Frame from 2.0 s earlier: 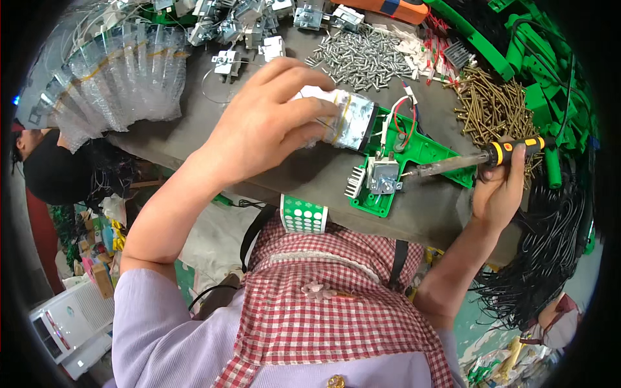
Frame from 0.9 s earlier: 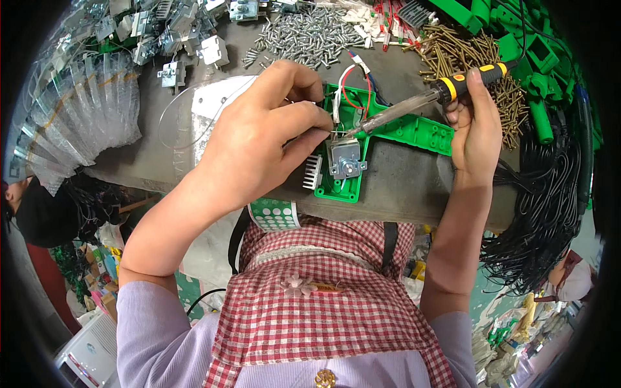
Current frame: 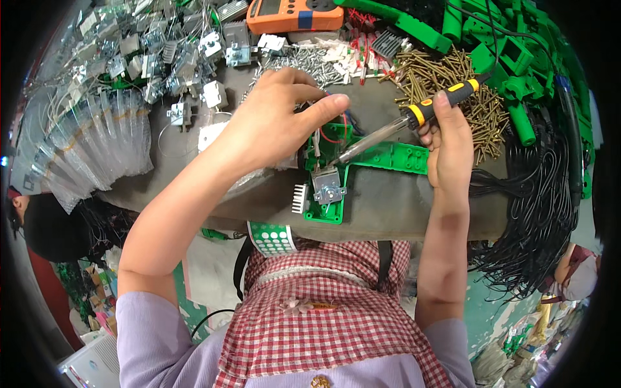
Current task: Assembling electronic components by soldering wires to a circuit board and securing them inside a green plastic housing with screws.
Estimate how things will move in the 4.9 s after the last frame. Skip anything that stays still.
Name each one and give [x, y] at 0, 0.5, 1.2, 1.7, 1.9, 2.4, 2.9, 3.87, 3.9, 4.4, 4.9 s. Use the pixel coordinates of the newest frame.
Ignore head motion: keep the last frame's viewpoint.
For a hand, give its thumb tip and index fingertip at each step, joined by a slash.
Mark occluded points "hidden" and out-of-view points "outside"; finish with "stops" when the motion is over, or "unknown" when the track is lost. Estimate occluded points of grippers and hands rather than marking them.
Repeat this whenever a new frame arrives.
black and yellow soldering iron: [415, 115] [411, 117] [412, 118] [420, 115] [419, 115] [423, 118] [421, 118] [485, 31] [475, 17] outside outside
red wire with white sleeve: [335, 136] [331, 138] [326, 142] [334, 152] [333, 154] hidden hidden hidden hidden hidden hidden
left hand: [331, 108]/[315, 89] [367, 115]/[363, 103] [346, 127]/[350, 129] [317, 150]/[329, 143] [319, 148]/[330, 142] [321, 151]/[326, 144] [323, 147]/[322, 142] [324, 157]/[322, 150] [323, 159]/[321, 152] [324, 154]/[323, 150] [320, 159]/[324, 151]
right hand: [441, 91]/[429, 107] [434, 93]/[419, 108] [435, 94]/[420, 107] [443, 94]/[426, 99] [446, 92]/[433, 103] [451, 97]/[435, 104] [449, 98]/[435, 106] [510, 47]/[501, 39] [498, 31]/[493, 24] outside [441, 207]/[441, 202]

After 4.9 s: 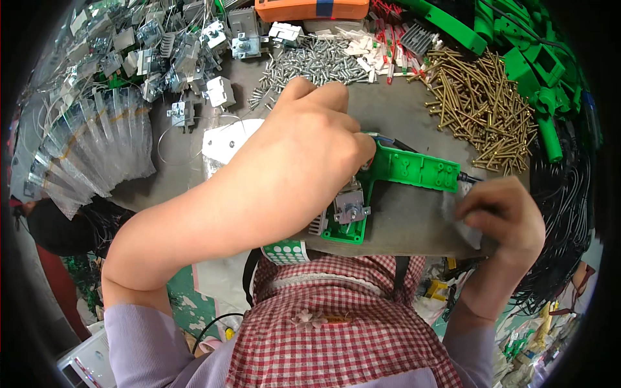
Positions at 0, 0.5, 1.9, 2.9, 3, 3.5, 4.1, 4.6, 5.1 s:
red wire with white sleeve: hidden hidden [362, 134] [347, 126] [348, 130] [366, 123] [373, 127] [381, 132] [371, 133]
left hand: [338, 170]/[343, 161] [336, 172]/[341, 162] [329, 172]/[338, 160] [329, 181]/[349, 155] [329, 182]/[351, 154] [350, 139]/[342, 120] [357, 137]/[349, 123] [361, 140]/[359, 135] [356, 136]/[357, 118]
right hand: [465, 226]/[465, 219] [432, 140]/[430, 136] [367, 131]/[367, 123] [365, 122]/[364, 116] [364, 124]/[363, 119] [376, 124]/[379, 121] [385, 122]/[389, 119] [387, 129]/[394, 127] [386, 135]/[386, 125]

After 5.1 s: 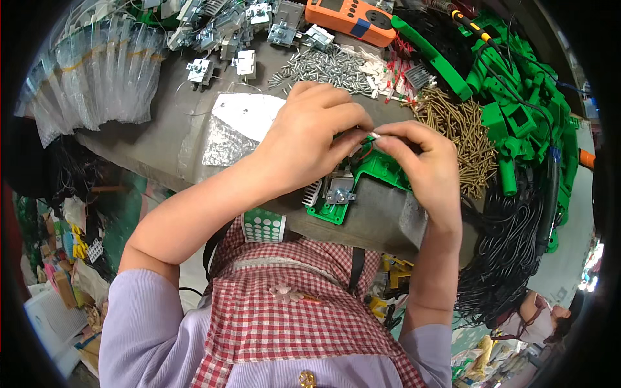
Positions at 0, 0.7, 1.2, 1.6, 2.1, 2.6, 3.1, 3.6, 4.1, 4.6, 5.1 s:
red wire with white sleeve: [373, 137] [364, 138] [368, 153] [368, 153] [368, 153] [368, 153] [368, 153] [368, 153] [368, 153] [361, 158] [352, 162]
left hand: [358, 137]/[365, 122] [347, 128]/[350, 117] [324, 165]/[344, 156] [322, 149]/[337, 153] [319, 160]/[335, 154] [316, 156]/[331, 153] [317, 163]/[330, 158] [313, 162]/[327, 161] [318, 158]/[334, 156] [332, 151]/[355, 141] [337, 155]/[352, 143]
right hand: [380, 143]/[381, 136] [378, 136]/[381, 119] [325, 208]/[353, 177] [324, 209]/[352, 180] [319, 210]/[345, 181] [318, 211]/[344, 184] stops

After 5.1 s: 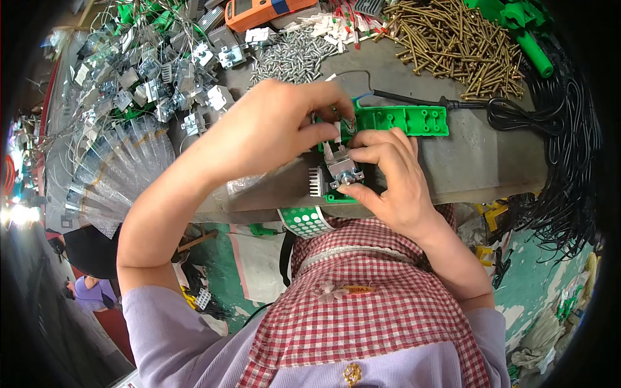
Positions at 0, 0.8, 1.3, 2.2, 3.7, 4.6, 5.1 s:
green housing with metal heating plate: [354, 121] [354, 121] [370, 122] [348, 125] [343, 130] [335, 140] [334, 134]
metal thermostat with white knob: [343, 169] [342, 167] [344, 174] hidden [356, 180] [360, 186] [357, 177]
black power cord: [506, 113] [506, 113] [506, 113] [519, 124] [492, 120] stops
red wire with white sleeve: [340, 129] hidden hidden hidden [356, 144] [350, 157] [348, 149]
left hand: [328, 129]/[338, 109] [336, 145]/[343, 136] [340, 147]/[346, 134] [377, 173]/[406, 129] [353, 201]/[352, 168] [352, 207]/[348, 174] [350, 201]/[342, 160]
right hand: [344, 190]/[355, 156] [342, 191]/[360, 148] [343, 187]/[364, 144] [453, 138]/[455, 124] [369, 122]/[352, 118] [353, 157]/[354, 145] [355, 148]/[356, 139]

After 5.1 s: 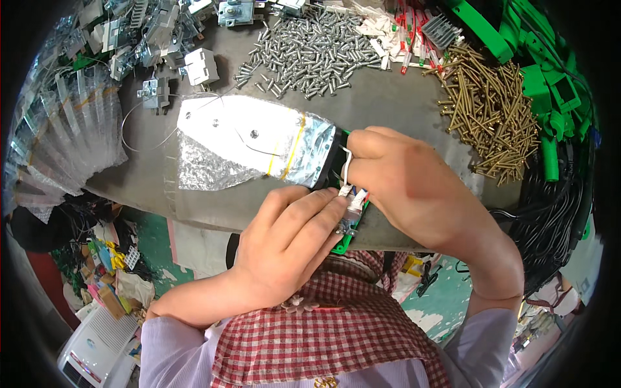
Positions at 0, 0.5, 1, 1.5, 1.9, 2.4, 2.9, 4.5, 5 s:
green housing with metal heating plate: [340, 165] [350, 169] [348, 169] [346, 166] [353, 169] [356, 168] [355, 166] [359, 175] [359, 175]
green plastic housing cover: [482, 29] [482, 29] [482, 29] [482, 29] [482, 29] [482, 29] [482, 29] [465, 14] [491, 96]
red wire with white sleeve: [359, 200] [364, 194] [364, 198] [365, 193] [367, 190] stops
left hand: [331, 236]/[342, 201] [325, 231]/[340, 193] [323, 234]/[339, 198] [318, 234]/[338, 202] [326, 231]/[349, 199] [328, 225]/[346, 198] [328, 226]/[351, 196] [326, 221]/[350, 202] [322, 224]/[348, 201]
right hand: [365, 198]/[367, 185] [374, 201]/[366, 171] [371, 190]/[357, 175] [369, 180]/[357, 174] [381, 189]/[382, 167] [369, 186]/[375, 170] [370, 186]/[371, 168] [483, 42]/[496, 34] [472, 141]/[461, 114]

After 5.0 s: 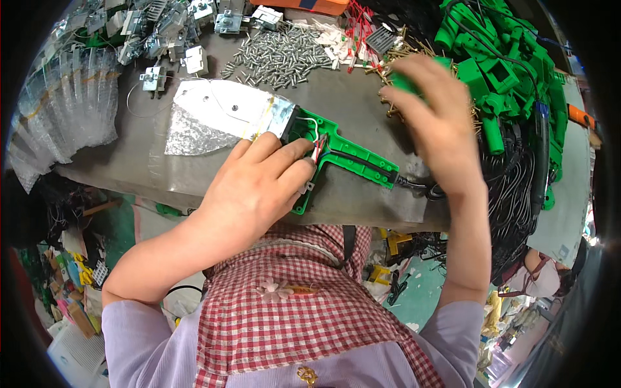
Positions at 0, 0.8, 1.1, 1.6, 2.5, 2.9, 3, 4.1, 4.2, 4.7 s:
green housing with metal heating plate: [314, 140] [314, 140] [314, 140] [314, 140] [318, 142] [321, 140] [317, 141] [302, 147] [301, 149] [296, 149]
green plastic housing cover: [417, 78] [410, 96] [410, 96] [412, 101] [466, 208] [418, 212] [400, 203] [329, 160] [328, 163] [317, 152]
left hand: [288, 195]/[310, 168] [295, 195]/[315, 168] [294, 194]/[315, 165] [295, 195]/[314, 169] [283, 196]/[312, 163] [287, 197]/[315, 161] [285, 202]/[314, 161] [285, 203]/[294, 115] [285, 207]/[291, 118] [287, 206]/[292, 111]
right hand: [407, 114]/[395, 94] [339, 138]/[321, 127] [333, 142]/[315, 133] [425, 115]/[439, 99] [461, 190]/[446, 148] [393, 195]/[411, 155] [384, 193]/[403, 148] [360, 168]/[366, 134] [357, 170]/[365, 134] [308, 167]/[338, 100]

